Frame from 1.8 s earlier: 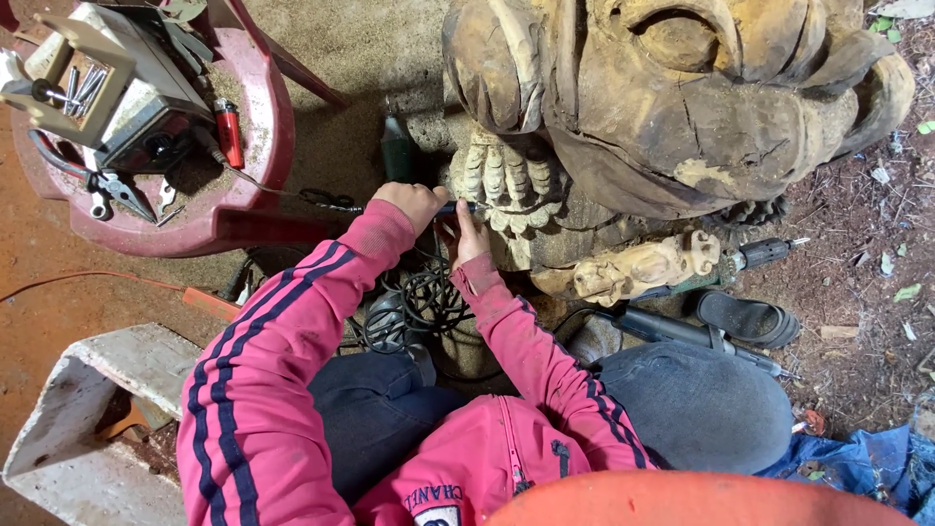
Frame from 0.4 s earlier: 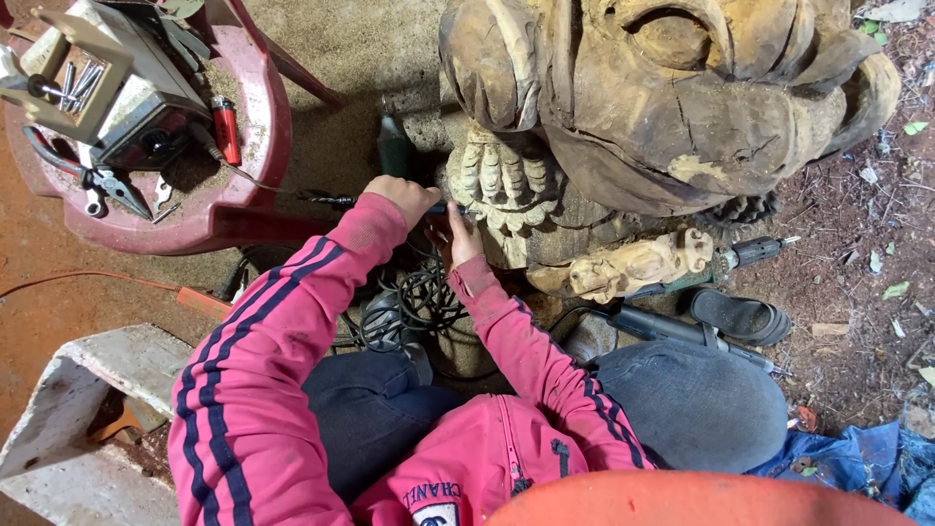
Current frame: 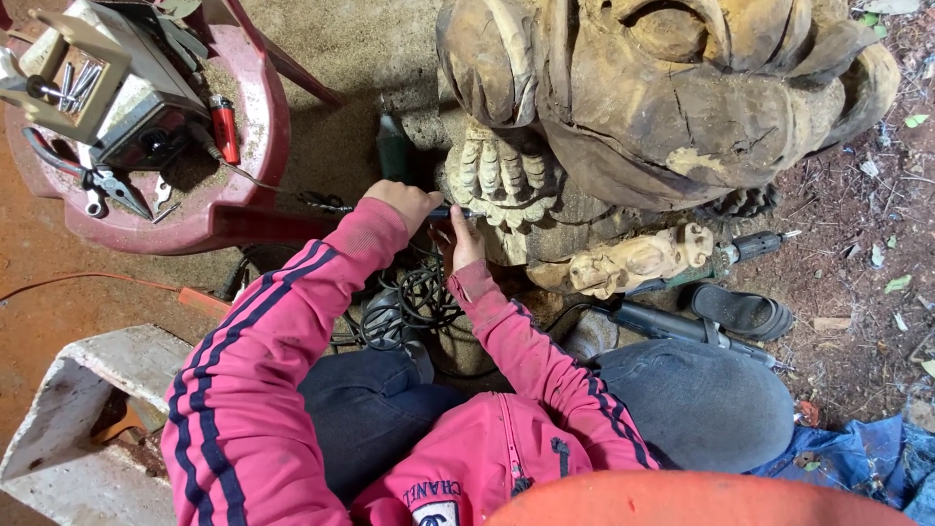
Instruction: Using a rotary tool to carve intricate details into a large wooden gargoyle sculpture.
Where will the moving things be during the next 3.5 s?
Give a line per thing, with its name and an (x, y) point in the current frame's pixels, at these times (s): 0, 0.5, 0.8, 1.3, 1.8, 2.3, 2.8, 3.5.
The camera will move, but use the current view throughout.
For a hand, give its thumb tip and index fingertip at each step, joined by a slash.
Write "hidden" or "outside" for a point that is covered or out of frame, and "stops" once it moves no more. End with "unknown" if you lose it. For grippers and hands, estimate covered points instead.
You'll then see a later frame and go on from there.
dark rotary carving handpiece with coiled cord: (418, 212) (433, 215) (442, 234) (472, 263) (486, 277) (459, 271) (454, 250) (457, 247)
left hand: (406, 208)/(432, 200) (425, 213)/(446, 202) (439, 242)/(443, 223) (479, 282)/(480, 240) (497, 307)/(499, 254) (473, 288)/(486, 249) (466, 261)/(485, 229) (466, 259)/(484, 231)
right hand: (456, 207)/(445, 217) (471, 206)/(463, 217) (469, 211)/(463, 224) (496, 231)/(490, 243) (521, 233)/(510, 245) (493, 241)/(484, 246) (491, 227)/(481, 237) (490, 219)/(483, 238)

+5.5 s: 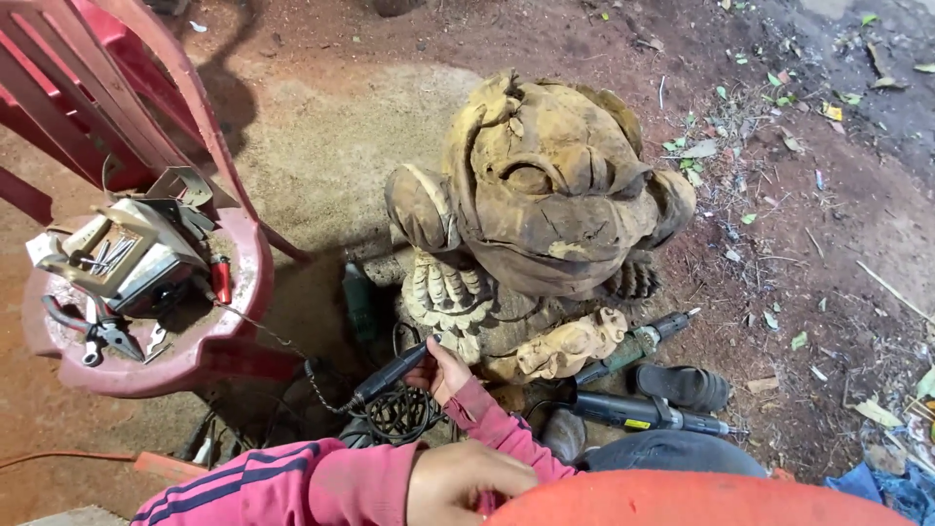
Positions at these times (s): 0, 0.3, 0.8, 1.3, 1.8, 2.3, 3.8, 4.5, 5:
dark rotary carving handpiece with coiled cord: (392, 374) (389, 378) (389, 373) (387, 380) (393, 362) (390, 357) (406, 348) stops

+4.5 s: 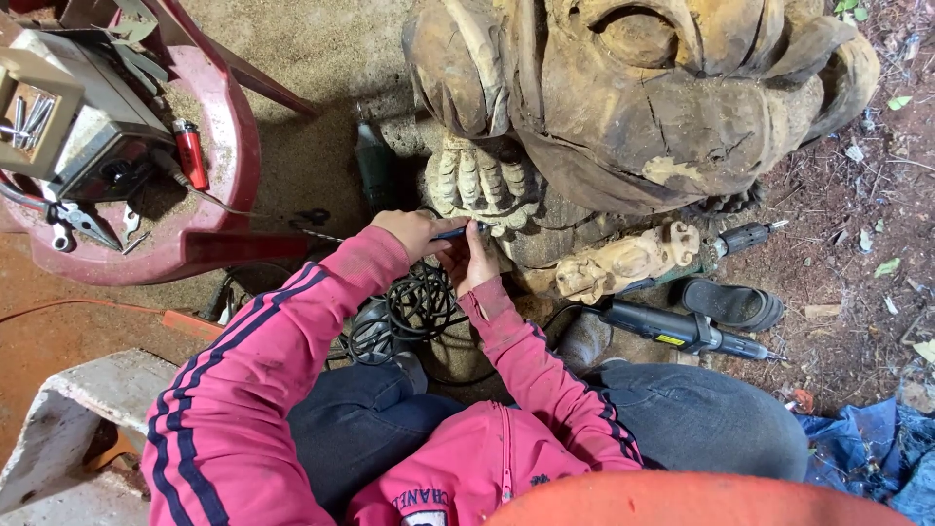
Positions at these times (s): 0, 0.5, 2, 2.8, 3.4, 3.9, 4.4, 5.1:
dark rotary carving handpiece with coiled cord: (437, 237) (436, 237) (437, 236) (425, 259) (421, 256) (425, 266) (438, 254) (442, 251)
left hand: (448, 245)/(466, 220) (450, 244)/(467, 220) (448, 244)/(461, 220) (439, 269)/(449, 235) (434, 269)/(446, 236) (438, 286)/(441, 240) (446, 268)/(455, 230) (452, 263)/(459, 226)
right hand: (474, 219)/(462, 227) (473, 216)/(461, 227) (471, 216)/(457, 227) (458, 236)/(447, 244) (454, 232)/(443, 240) (451, 237)/(439, 245) (473, 224)/(458, 242) (476, 217)/(466, 240)

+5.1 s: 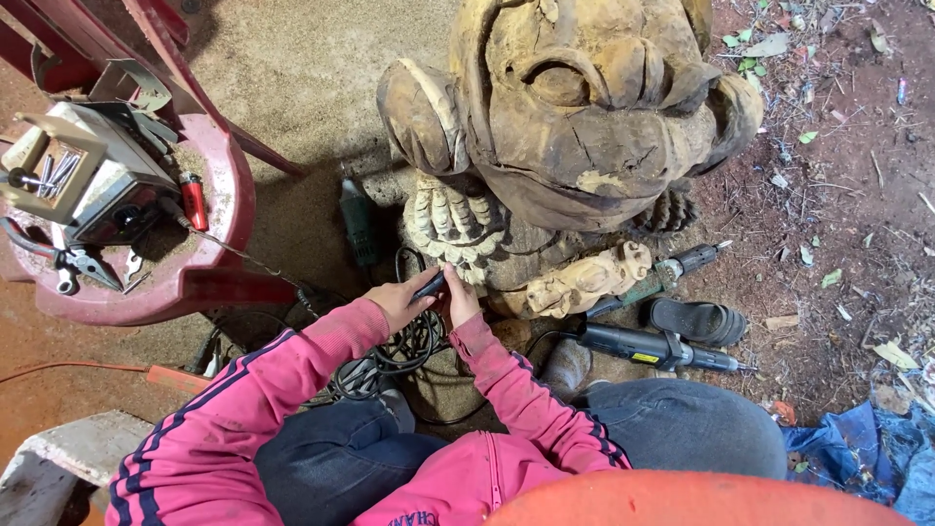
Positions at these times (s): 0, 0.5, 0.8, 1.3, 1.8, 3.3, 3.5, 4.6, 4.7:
dark rotary carving handpiece with coiled cord: (422, 292) (422, 291) (423, 291) (422, 290) (422, 289) (424, 285) (425, 283) (458, 298) (461, 298)
left hand: (431, 300)/(437, 269) (431, 301)/(437, 270) (430, 300)/(436, 269) (431, 299)/(437, 268) (432, 298)/(440, 269) (432, 292)/(439, 268) (434, 291)/(441, 265) (471, 321)/(456, 281) (476, 317)/(460, 279)
right hand: (451, 261)/(444, 284) (455, 263)/(445, 280) (454, 262)/(443, 279) (458, 262)/(446, 276) (461, 264)/(449, 276) (453, 261)/(449, 273) (453, 259)/(444, 272) (446, 271)/(465, 285) (446, 270)/(467, 282)

